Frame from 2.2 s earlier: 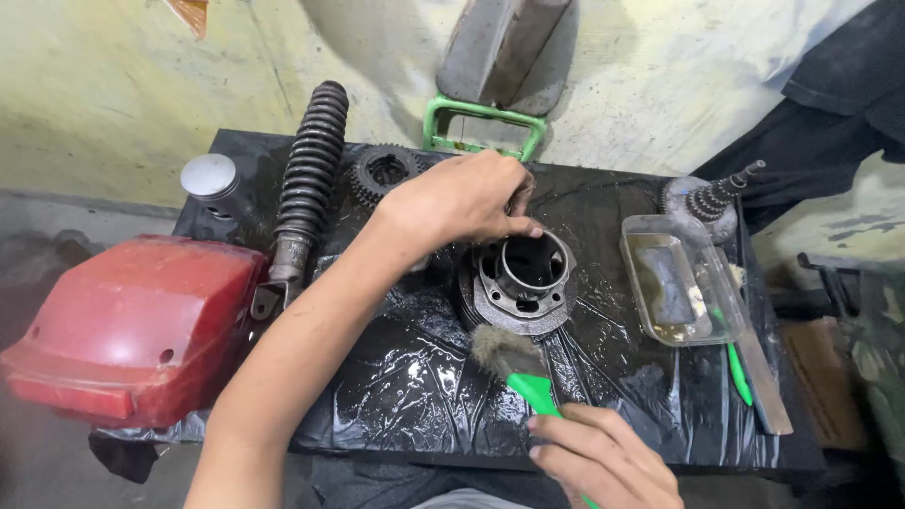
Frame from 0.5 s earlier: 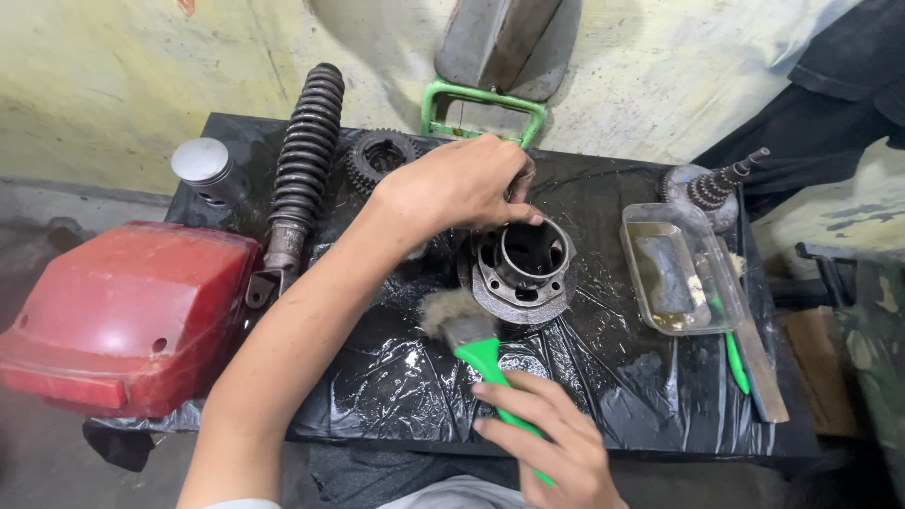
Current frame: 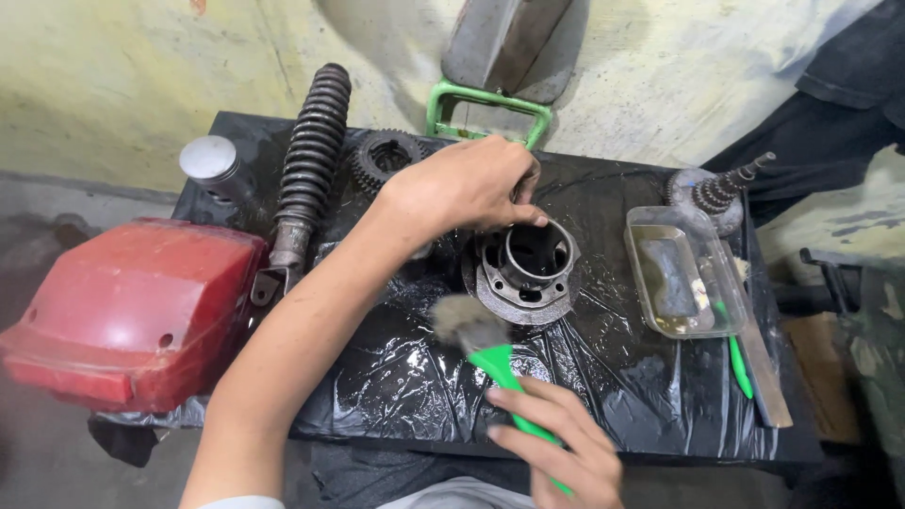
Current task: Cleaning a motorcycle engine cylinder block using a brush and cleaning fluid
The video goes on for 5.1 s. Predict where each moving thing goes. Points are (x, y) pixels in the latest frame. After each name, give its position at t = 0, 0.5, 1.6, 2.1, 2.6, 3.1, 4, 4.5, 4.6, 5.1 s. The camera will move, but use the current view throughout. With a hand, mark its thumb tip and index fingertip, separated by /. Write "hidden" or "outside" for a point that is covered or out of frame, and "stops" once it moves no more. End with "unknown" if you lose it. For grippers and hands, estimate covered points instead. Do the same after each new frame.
green-handled paintbrush: (499, 370) (532, 381) (458, 336) (454, 303) (443, 264) (458, 265) (439, 321) (440, 326) (440, 370) (450, 330)
right hand: (536, 428)/(490, 430) (551, 451)/(527, 439) (484, 396)/(439, 394) (446, 347)/(429, 338) (431, 278)/(426, 262) (449, 260)/(436, 252) (422, 375)/(407, 355) (423, 379)/(408, 361) (426, 415)/(400, 405) (435, 386)/(420, 375)

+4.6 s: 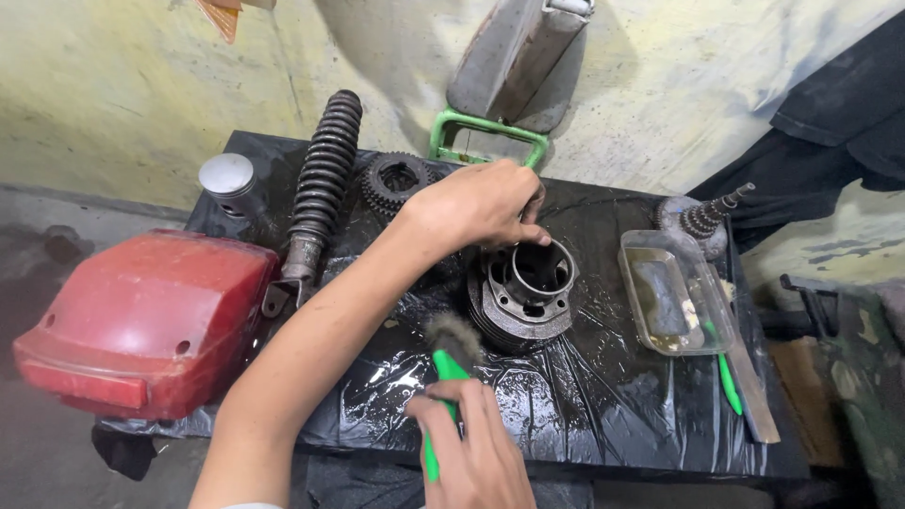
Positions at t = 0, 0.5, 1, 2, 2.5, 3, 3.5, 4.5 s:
green-handled paintbrush: (450, 379) (461, 340) (472, 361) (568, 389) (564, 379) (559, 379) (545, 371) (580, 387)
right hand: (436, 422)/(411, 412) (446, 393)/(432, 382) (475, 421)/(449, 416) (569, 458)/(551, 446) (579, 432)/(576, 438) (565, 413)/(595, 432) (562, 402)/(574, 417) (604, 405)/(610, 409)

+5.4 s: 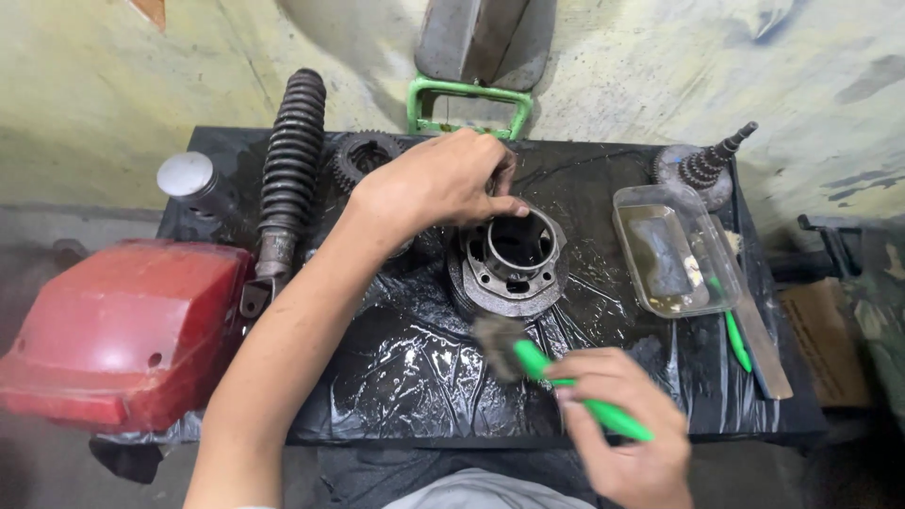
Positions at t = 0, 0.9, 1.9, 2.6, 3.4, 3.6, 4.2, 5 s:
green-handled paintbrush: (549, 372) (553, 362) (613, 359) (668, 265) (650, 296) (664, 279) (656, 306) (630, 247)
left hand: (527, 217)/(490, 208) (526, 217)/(488, 206) (525, 217)/(486, 206) (525, 217)/(487, 205) (523, 221)/(517, 199) (525, 220)/(517, 196) (505, 293)/(523, 220) (509, 291)/(531, 207)
right hand: (562, 395)/(561, 397) (575, 383)/(576, 388) (666, 362)/(672, 352) (716, 272)/(734, 261) (701, 292)/(716, 275) (709, 273)/(736, 271) (704, 307)/(727, 303) (663, 208)/(665, 189)

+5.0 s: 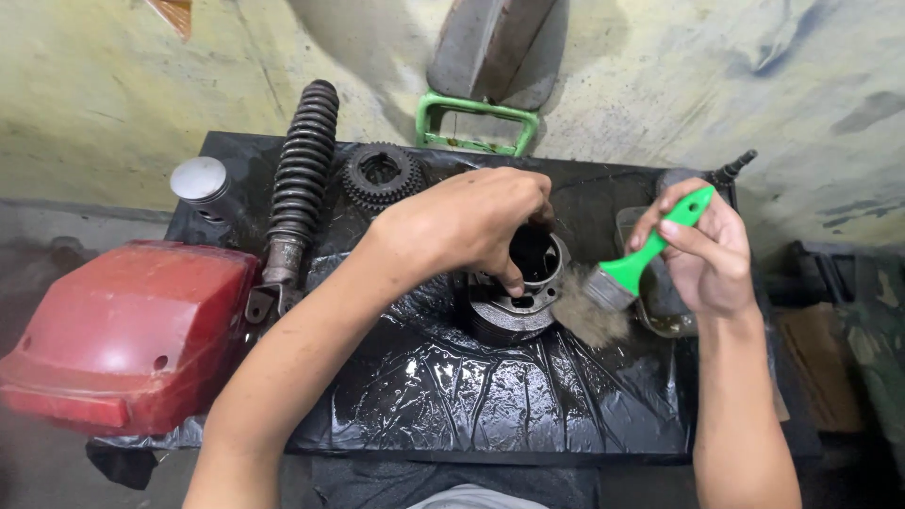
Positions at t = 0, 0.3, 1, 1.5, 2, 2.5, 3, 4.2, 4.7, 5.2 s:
green-handled paintbrush: (632, 266) (638, 261) (623, 267) (636, 249) (617, 274) (605, 270) (612, 270) (619, 255) (639, 227) (625, 267)
left hand: (512, 305)/(536, 223) (540, 262)/(534, 214) (610, 216)/(585, 216) (613, 209)/(581, 220) (616, 215)/(574, 230) (627, 230)/(578, 243) (632, 230)/(579, 243) (630, 227)/(568, 241) stops
right hand: (664, 230)/(667, 211) (670, 211)/(669, 193) (654, 218)/(643, 198) (680, 212)/(676, 196) (653, 231)/(645, 217) (640, 227)/(633, 214) (652, 229)/(643, 217) (658, 212)/(649, 201) (684, 197)/(679, 186) (653, 223)/(645, 210)

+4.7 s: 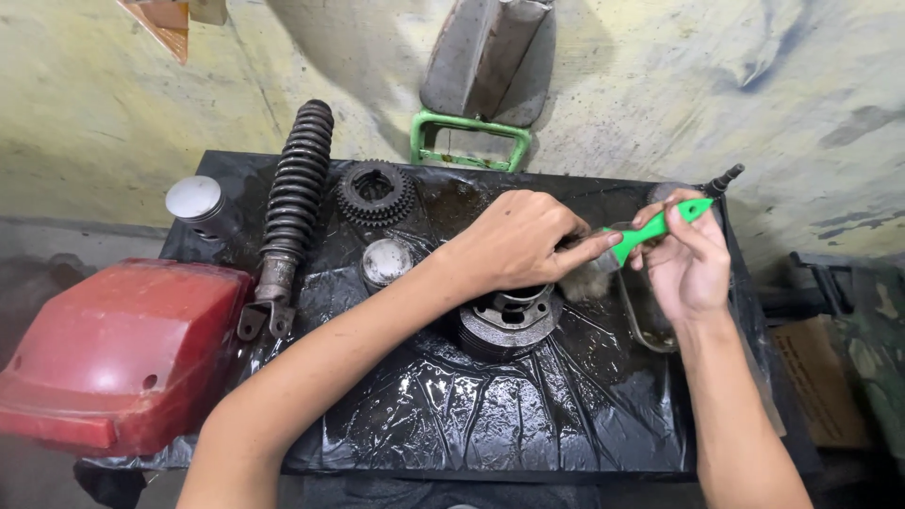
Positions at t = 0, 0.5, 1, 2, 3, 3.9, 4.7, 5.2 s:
green-handled paintbrush: (631, 240) (617, 280) (613, 262) (616, 279) (623, 251) (620, 254) (617, 252) (612, 252)
left hand: (616, 241)/(554, 256) (614, 241)/(555, 257) (617, 240)/(554, 257) (604, 246)/(548, 253) (608, 241)/(550, 252) (610, 245)/(550, 252) (633, 286)/(587, 269) unknown
right hand: (674, 210)/(669, 200) (644, 236)/(636, 224) (644, 221)/(637, 206) (641, 231)/(630, 211) (659, 215)/(660, 199) (648, 217)/(648, 209) stops

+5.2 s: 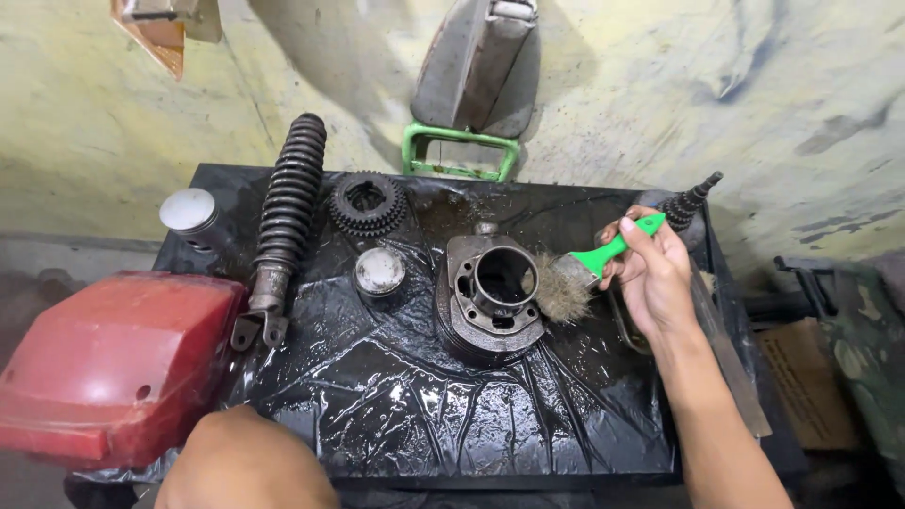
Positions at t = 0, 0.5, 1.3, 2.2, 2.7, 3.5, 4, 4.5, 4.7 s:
green-handled paintbrush: (598, 259) (601, 262) (583, 293) (586, 279) (608, 256) (611, 252) (612, 256) (594, 282) (615, 256)
right hand: (628, 223)/(628, 215) (631, 226)/(628, 216) (610, 244)/(606, 228) (609, 234)/(609, 223) (632, 225)/(633, 215) (638, 221)/(639, 215) (638, 223)/(637, 218) (623, 232)/(619, 221) (652, 221)/(653, 210)

